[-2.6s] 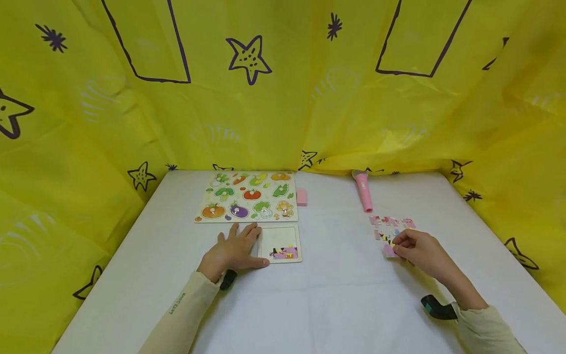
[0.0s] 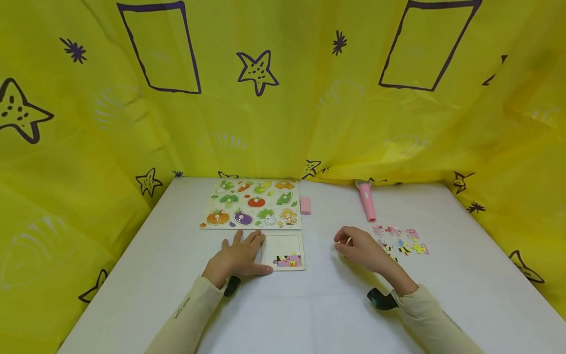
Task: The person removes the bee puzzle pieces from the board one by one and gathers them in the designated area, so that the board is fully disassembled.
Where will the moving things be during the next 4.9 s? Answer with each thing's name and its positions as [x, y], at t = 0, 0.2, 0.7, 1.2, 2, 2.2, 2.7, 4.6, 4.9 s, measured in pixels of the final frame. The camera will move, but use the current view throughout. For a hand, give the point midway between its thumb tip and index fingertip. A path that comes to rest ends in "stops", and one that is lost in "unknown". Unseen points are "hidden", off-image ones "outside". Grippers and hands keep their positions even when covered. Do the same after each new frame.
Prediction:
pink edge jigsaw piece with black markings: [281, 262] [281, 262] [281, 262] [279, 260] [279, 260] [279, 261] [282, 258] [353, 246] [366, 246]
right hand: [339, 246] [327, 246] [299, 250] [287, 260] [287, 262] [288, 260] [289, 256] [362, 245] [373, 244]

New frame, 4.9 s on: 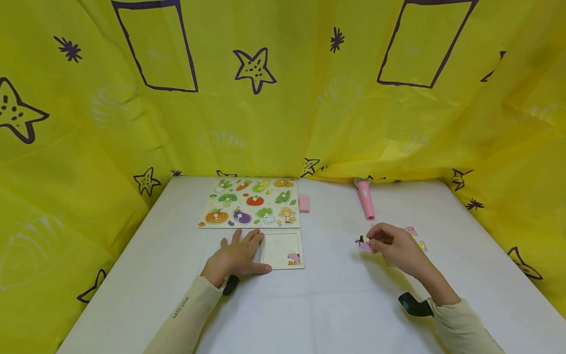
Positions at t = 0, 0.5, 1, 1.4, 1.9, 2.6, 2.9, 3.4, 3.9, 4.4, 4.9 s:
pink edge jigsaw piece with black markings: [364, 244] [384, 245] [405, 250] [410, 257] stops
right hand: [372, 242] [393, 245] [412, 249] [418, 254] [416, 258] [406, 250] [385, 247] [351, 244] [327, 243] [306, 248] [292, 258]

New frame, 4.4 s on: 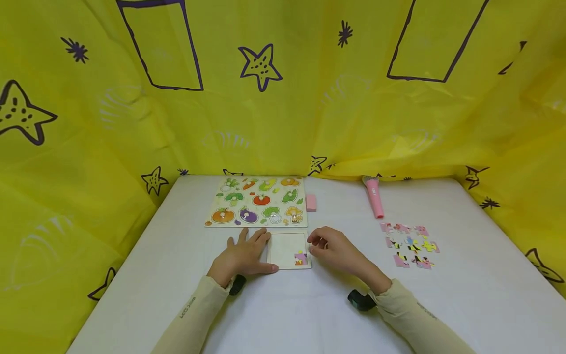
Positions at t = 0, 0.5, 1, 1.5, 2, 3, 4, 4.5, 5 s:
pink corner jigsaw piece with orange pattern: [301, 259] [300, 258] [300, 258] [299, 258] [301, 257] [331, 249] [376, 248] [403, 252] [430, 256]
right hand: [313, 249] [299, 258] [300, 262] [301, 257] [304, 254] [336, 245] [380, 243] [405, 242] [428, 245]

